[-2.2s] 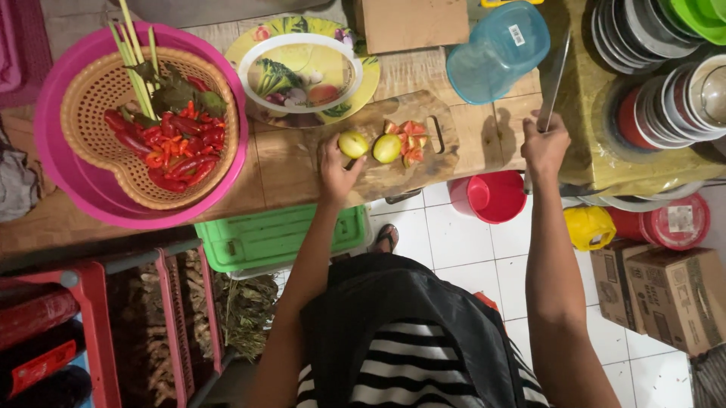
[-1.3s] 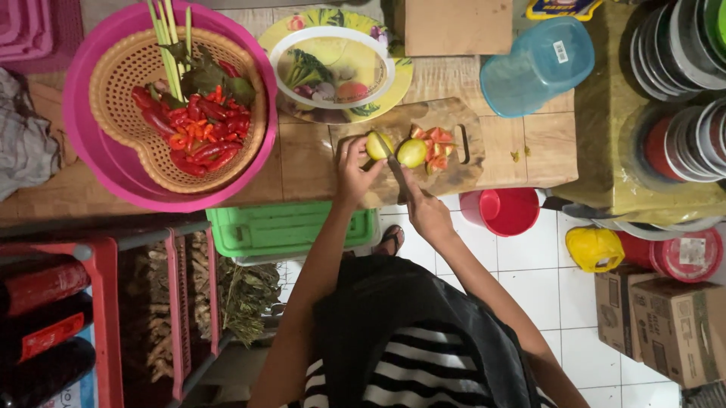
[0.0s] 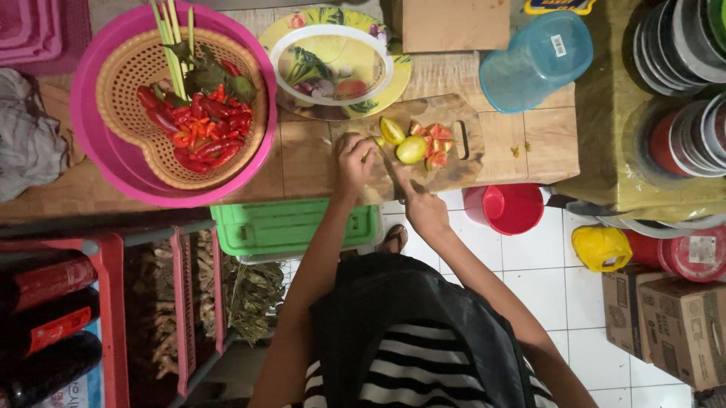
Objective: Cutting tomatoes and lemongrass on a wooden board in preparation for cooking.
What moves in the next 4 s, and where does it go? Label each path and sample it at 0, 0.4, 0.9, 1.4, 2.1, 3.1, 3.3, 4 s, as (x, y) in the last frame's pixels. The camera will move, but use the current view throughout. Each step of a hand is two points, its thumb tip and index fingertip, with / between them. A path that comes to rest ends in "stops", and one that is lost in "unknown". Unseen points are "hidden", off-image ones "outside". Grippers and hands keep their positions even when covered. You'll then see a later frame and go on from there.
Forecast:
kitchen knife: (392, 173) (393, 170) (386, 165) (406, 187) (390, 177) (389, 156) (398, 177) (393, 175)
green tomato half: (383, 135) (383, 138) (386, 136) (388, 137) (393, 139) (397, 141) stops
left hand: (375, 148)/(374, 149) (368, 152)/(364, 150) (372, 154)/(371, 152) (374, 137)/(371, 133) (399, 122)/(393, 117) (375, 151)/(378, 147) stops
right hand: (410, 199)/(398, 173) (415, 203)/(402, 176) (401, 199)/(395, 181) (421, 215)/(412, 190) (397, 196)/(388, 171) (406, 191)/(392, 154) (418, 207)/(405, 182) (413, 198)/(395, 169)

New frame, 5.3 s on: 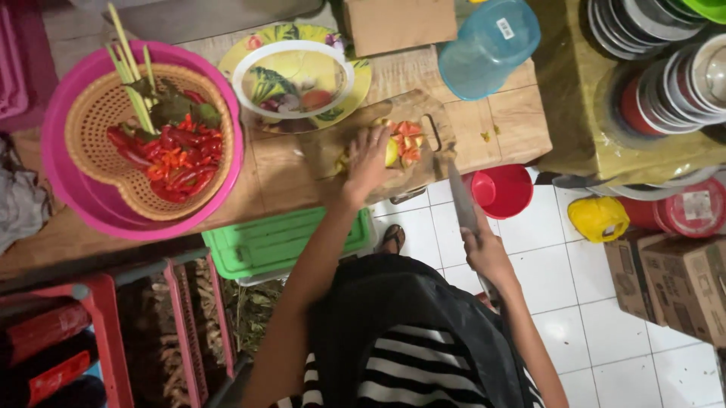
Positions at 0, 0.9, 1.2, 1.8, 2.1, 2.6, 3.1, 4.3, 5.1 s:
kitchen knife: (465, 209) (447, 153) (434, 175) (480, 156) (426, 193) (417, 188) (427, 173) (467, 149) (459, 146)
green tomato half: (389, 152) (397, 152) (413, 163) (437, 169) (429, 167) (432, 172) (454, 181) (468, 142) (464, 152)
left hand: (399, 177)/(389, 131) (381, 129)/(400, 125) (404, 137)/(420, 139) (428, 141)/(455, 158) (419, 139)/(447, 159) (428, 148)/(446, 161) (448, 152)/(455, 165) (462, 116)/(479, 125) (456, 127)/(473, 131)
right hand: (462, 229)/(469, 201) (436, 188)/(450, 155) (430, 191)/(449, 155) (489, 190)/(480, 150) (436, 216)/(455, 168) (434, 209)/(445, 166) (443, 196)/(462, 166) (476, 171)/(492, 138) (466, 168)/(480, 142)

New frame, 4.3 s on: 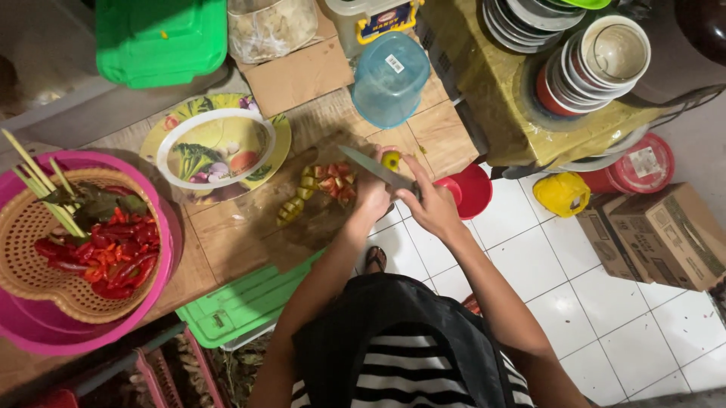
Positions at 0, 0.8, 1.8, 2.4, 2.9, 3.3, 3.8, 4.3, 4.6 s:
kitchen knife: (383, 172) (375, 172) (405, 157) (406, 169) (411, 153) (402, 153) (319, 244) (310, 214) (304, 237)
green tomato half: (391, 161) (391, 171) (386, 173) (388, 182) (398, 179) (362, 174) (241, 261) (285, 218) (279, 219)
left hand: (375, 141)/(394, 144) (373, 152)/(392, 150) (390, 153)/(395, 160) (393, 165)/(394, 173) (393, 163)/(396, 166) (351, 157)/(371, 158) (222, 258)/(231, 253) (291, 211)/(278, 209) (281, 219)/(263, 214)
right hand: (397, 191)/(404, 156) (386, 191)/(395, 163) (427, 162)/(413, 205) (433, 177)/(424, 228) (433, 157)/(422, 201) (399, 167)/(408, 145) (333, 252)/(335, 244) (327, 231)/(335, 229) (322, 252)/(307, 230)

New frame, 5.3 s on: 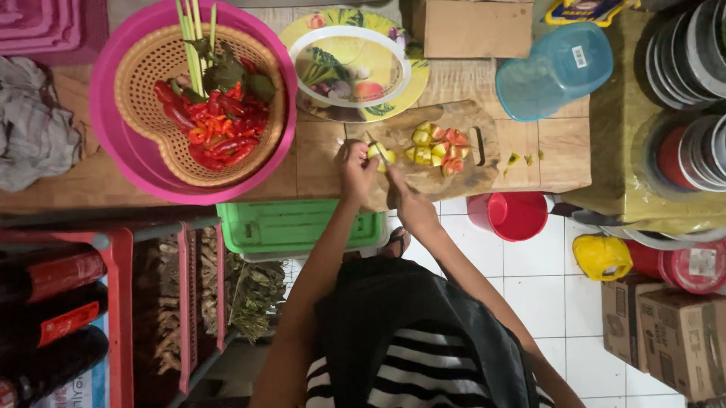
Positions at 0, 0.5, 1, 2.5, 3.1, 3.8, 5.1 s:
kitchen knife: (386, 162) (416, 201) (426, 187) (420, 183) (413, 176) (420, 181) (407, 175)
green tomato half: (380, 156) (382, 154) (382, 148) (387, 155) (391, 157) (389, 153) (397, 155)
left hand: (381, 158)/(369, 151) (366, 147)/(365, 137) (396, 170)/(396, 160) (399, 171)/(399, 167) (400, 173)/(401, 170) (385, 160)/(385, 152) (389, 166)/(391, 162)
right hand: (399, 193)/(387, 166) (432, 228)/(423, 206) (439, 220)/(433, 196) (445, 222)/(428, 190) (425, 206)/(415, 180) (434, 209)/(425, 188) (423, 203)/(405, 174)

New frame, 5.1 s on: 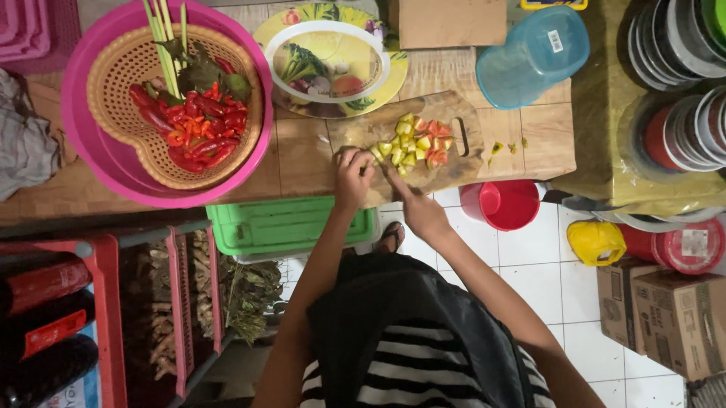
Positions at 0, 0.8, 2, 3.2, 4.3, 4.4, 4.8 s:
kitchen knife: (389, 172) (388, 182) (433, 134) (467, 182) (486, 133) (487, 133) (433, 196)
wooden cutting board: (406, 146) (406, 146) (385, 194) (412, 141) stops
chopped tomato pieces: (427, 142) (427, 142) (397, 195) (424, 146) (419, 136) stops
left hand: (372, 164)/(373, 160) (366, 166)/(368, 164) (381, 236)/(383, 238) (390, 165)/(378, 158) (382, 167)/(373, 164) (384, 165)/(375, 162) (389, 162)/(378, 159)
right hand: (406, 200)/(387, 171) (410, 213)/(394, 183) (446, 152)/(442, 120) (498, 202)/(504, 188) (511, 153)/(520, 147) (514, 167)/(519, 160) (456, 217)/(466, 212)

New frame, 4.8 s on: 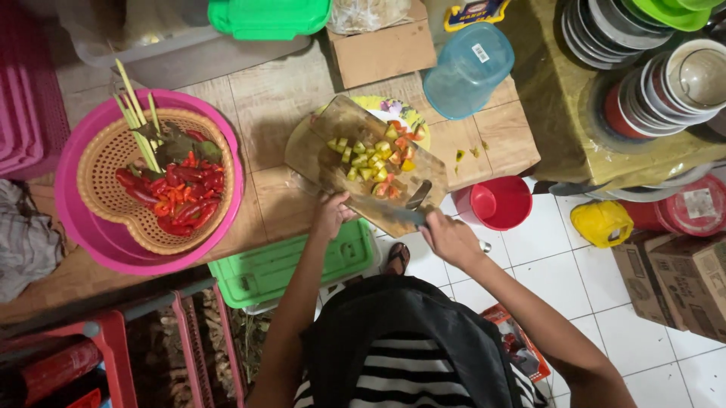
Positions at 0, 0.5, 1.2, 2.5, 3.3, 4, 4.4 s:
kitchen knife: (397, 213) (411, 161) (448, 138) (374, 180) (389, 155) (331, 170) (305, 166)
wooden cutting board: (368, 165) (364, 170) (361, 176) (373, 179) (359, 216) (335, 245) (343, 234)
yellow oval plate with vegetable print: (358, 145) (358, 145) (358, 145) (358, 145) (358, 145) (324, 123) (292, 122)
chopped tomato pieces: (378, 155) (385, 146) (396, 125) (386, 143) (396, 134) (370, 121) (329, 111)
left hand: (351, 189)/(342, 187) (351, 192)/(343, 190) (340, 199)/(331, 199) (357, 204)/(350, 194) (335, 244)/(320, 240) (329, 294)/(332, 284) (348, 278)/(352, 263)
right hand: (421, 228)/(431, 222) (429, 181)/(440, 174) (449, 161)/(460, 148) (391, 198)/(404, 197) (401, 183)/(416, 168) (360, 175)/(356, 159) (335, 164)/(326, 152)

